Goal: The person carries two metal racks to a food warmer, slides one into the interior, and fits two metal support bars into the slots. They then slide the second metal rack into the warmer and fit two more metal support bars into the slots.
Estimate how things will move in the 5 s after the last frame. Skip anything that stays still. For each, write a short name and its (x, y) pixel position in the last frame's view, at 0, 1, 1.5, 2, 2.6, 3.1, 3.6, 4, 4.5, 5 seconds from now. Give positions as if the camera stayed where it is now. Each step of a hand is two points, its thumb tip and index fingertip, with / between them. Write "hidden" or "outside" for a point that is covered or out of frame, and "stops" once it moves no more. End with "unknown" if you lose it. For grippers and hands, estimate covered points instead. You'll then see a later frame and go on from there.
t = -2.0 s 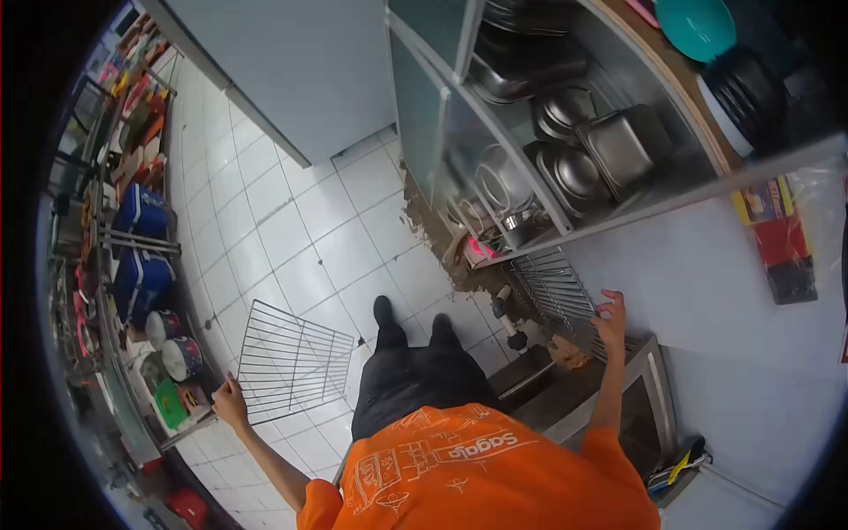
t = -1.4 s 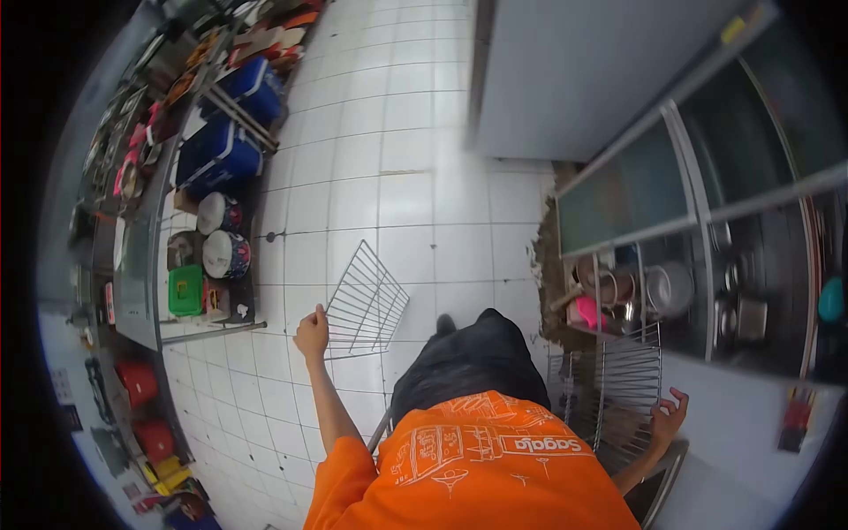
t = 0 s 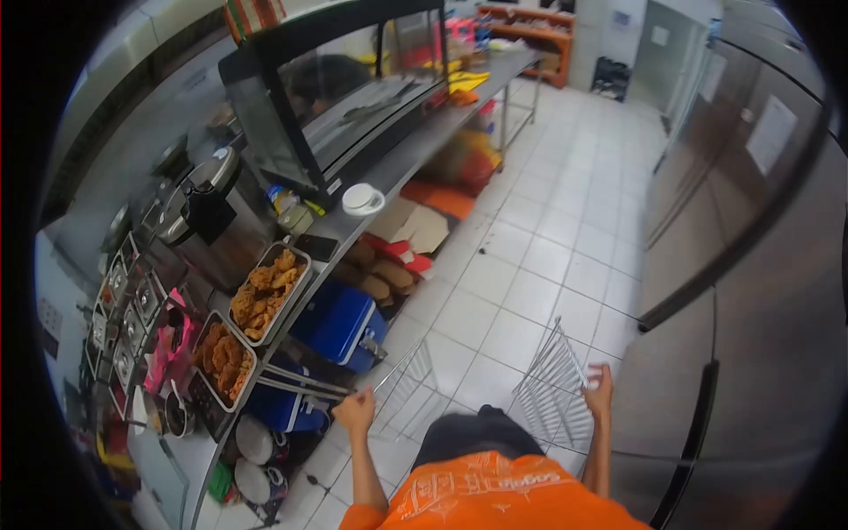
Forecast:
metal wire rack: (408, 395) (446, 224) (441, 215) (455, 209) (453, 219) (447, 222) (456, 225) stops
metal wire rack: (554, 391) (506, 163) (489, 157) (471, 156) (490, 157) (494, 154) (492, 152) (493, 149) (498, 147) (516, 115)
left hand: (371, 388)/(368, 398) (441, 187)/(435, 197) (446, 174)/(440, 185) (475, 166)/(460, 174) (452, 170)/(443, 181) (447, 176)/(437, 188) (464, 188)/(451, 194) (468, 188)/(463, 197) (462, 183)/(458, 193) (528, 107)/(533, 126)
right hand: (584, 383)/(592, 362) (524, 165)/(520, 154) (496, 157)/(496, 151) (469, 163)/(473, 156) (496, 152)/(505, 152) (507, 143)/(514, 141) (498, 148)/(504, 143) (500, 143)/(508, 143) (508, 135)/(515, 140) (536, 96)/(536, 111)

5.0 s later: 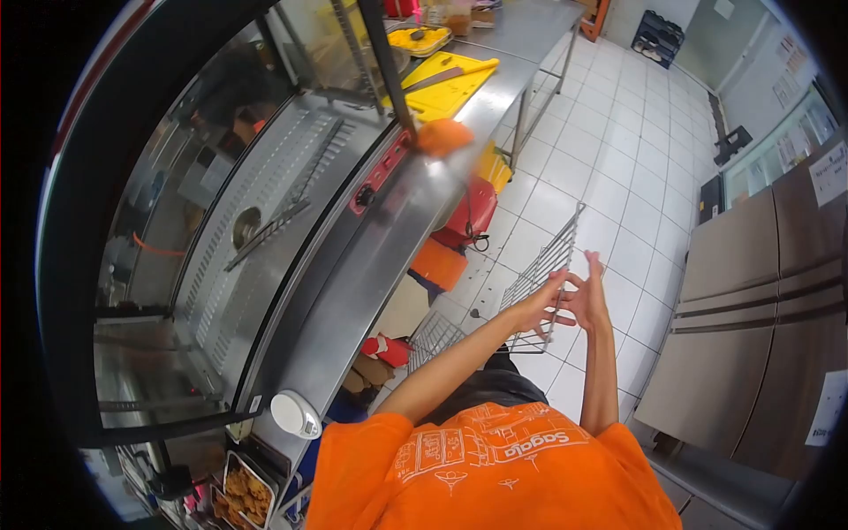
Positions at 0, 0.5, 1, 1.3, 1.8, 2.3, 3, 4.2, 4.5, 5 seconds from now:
metal wire rack: (541, 281) (603, 330) (611, 392) (607, 402) (711, 317) (474, 201) (257, 299) (211, 261) (213, 273) (232, 256)
left hand: (570, 275)/(569, 289) (632, 362)/(628, 340) (636, 429)/(647, 414) (648, 449)/(650, 424) (706, 417)/(720, 349) (276, 471)/(287, 444) (233, 435)/(246, 428) (198, 374)/(188, 351) (191, 356)/(180, 333) (191, 354)/(185, 326)
right hand: (598, 254)/(584, 258) (648, 335)/(645, 334) (622, 451)/(634, 455) (606, 456)/(617, 460) (693, 374)/(702, 375) (738, 199)/(743, 163) (390, 290)/(396, 230) (259, 222)/(261, 176) (257, 222)/(262, 180) (270, 228)/(273, 190)

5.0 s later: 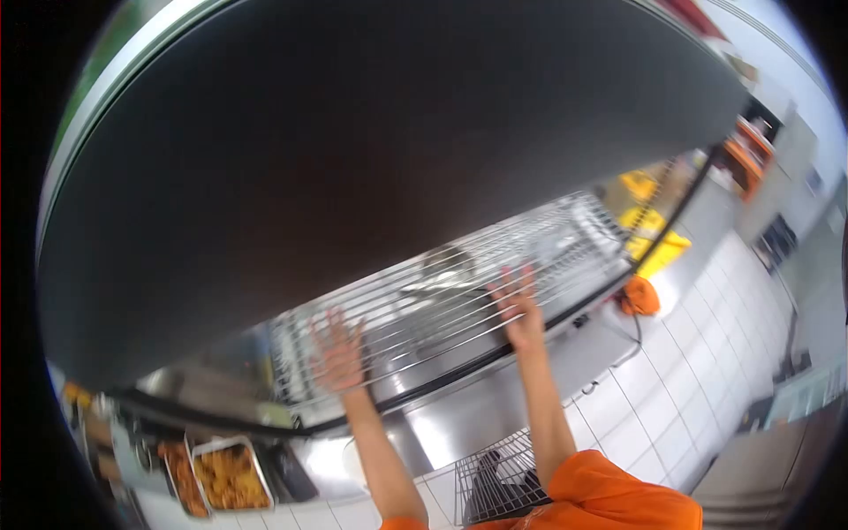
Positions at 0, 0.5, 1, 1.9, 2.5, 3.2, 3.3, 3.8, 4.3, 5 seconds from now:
metal wire rack: (444, 298) (458, 284) (457, 284) (502, 338) stops
left hand: (304, 356)/(310, 316) (302, 353)/(309, 315) (315, 365)/(309, 324) (628, 513)/(641, 486) outside outside outside outside unknown
right hand: (512, 305)/(525, 265) (515, 292)/(528, 263) (528, 295)/(544, 289) (635, 489)/(640, 494) outside outside outside outside unknown

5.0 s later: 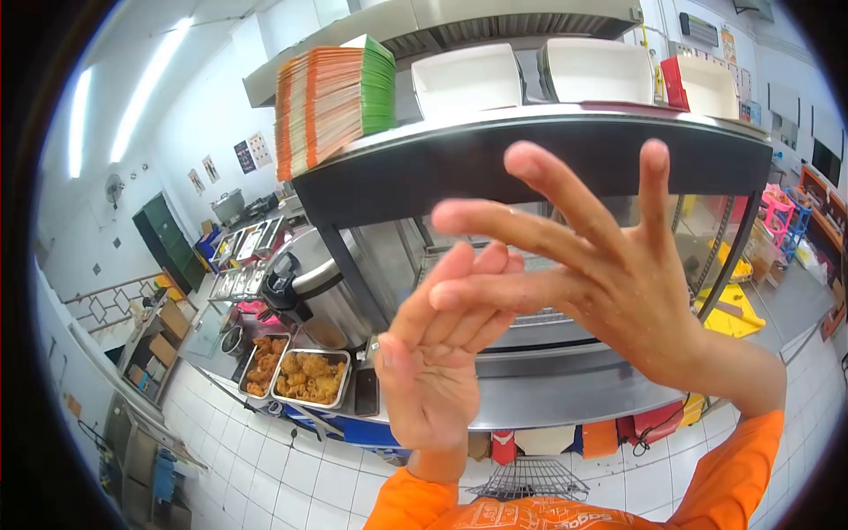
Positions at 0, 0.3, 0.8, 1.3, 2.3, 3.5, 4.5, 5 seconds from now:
left hand: (368, 340)/(445, 250) (368, 348)/(470, 275) (396, 359)/(476, 303) (385, 371)/(433, 320) (479, 354)/(439, 325) (448, 371)/(466, 342) (584, 325)/(586, 302) (586, 338)/(587, 323)
right hand: (521, 246)/(424, 302) (556, 275)/(460, 291) (524, 318)/(470, 317) (487, 332)/(426, 331) (497, 322)/(425, 345) (520, 386)/(481, 355) (612, 335)/(607, 328) (603, 325)/(612, 316)

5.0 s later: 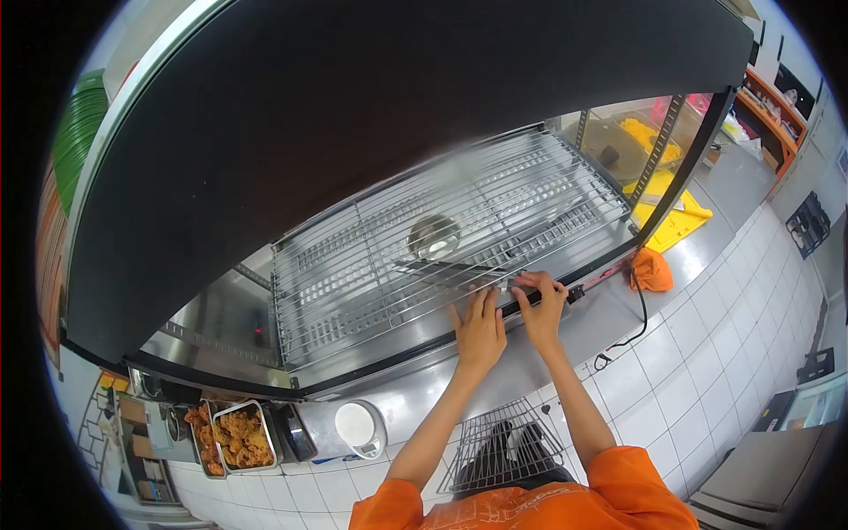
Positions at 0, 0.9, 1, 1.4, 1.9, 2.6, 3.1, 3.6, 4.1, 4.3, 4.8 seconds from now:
metal support bar: (457, 272) (497, 292) (514, 311) (452, 330) (294, 300) (264, 314) (251, 309) stops
metal support bar: hidden (467, 272) (467, 272) (467, 272) (467, 272) (467, 272) (467, 272) (467, 272) (467, 272) (467, 272) (472, 290)
left hand: (498, 314)/(494, 292) (484, 343)/(478, 328) (496, 348)/(496, 333) (478, 351)/(478, 326) (281, 410)/(298, 391) (299, 475)/(315, 464) (305, 478)/(318, 466) (305, 481)/(318, 469) (382, 393)/(391, 386) (480, 342)/(487, 331) (481, 318)/(493, 313)
right hand: (518, 290)/(526, 276) (566, 315)/(579, 301) (588, 326)/(599, 310) (518, 379)/(538, 330) (280, 322)/(302, 285) (249, 321)/(262, 285) (248, 323)/(264, 291) (246, 323)/(260, 290) (350, 326)/(360, 297) (512, 297)/(538, 281) (515, 303)/(538, 274)

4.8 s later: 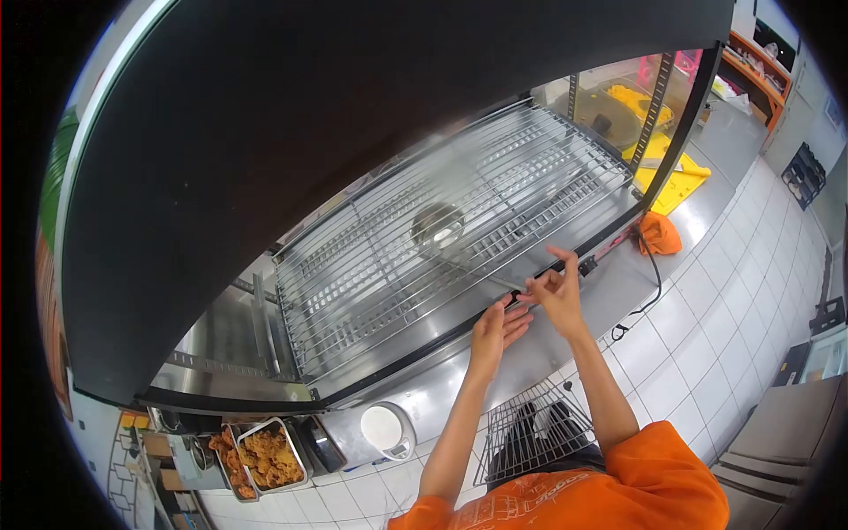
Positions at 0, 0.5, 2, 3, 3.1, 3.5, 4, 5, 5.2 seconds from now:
metal support bar: (484, 274) (501, 355) (417, 371) (417, 311) (416, 302) (399, 290) (410, 283) (435, 251) (428, 256)
metal support bar: (546, 207) (546, 207) (543, 207) (599, 217) (572, 217) (522, 221) (522, 234) (544, 224) (544, 224)
left hand: (499, 301)/(510, 296) (511, 374)/(522, 378) (423, 392)/(438, 393) (423, 326)/(438, 327) (419, 319)/(434, 329) (391, 305)/(395, 309) (405, 307)/(412, 311) (437, 263)/(436, 281) (428, 259)/(430, 272)
right hand: (532, 282)/(551, 249) (541, 308)/(548, 298) (537, 284)/(531, 270) (624, 303)/(642, 277) (582, 282)/(587, 258) (503, 288)/(509, 256) (503, 286)/(507, 252) (453, 279)/(469, 230) (466, 294)/(463, 240)

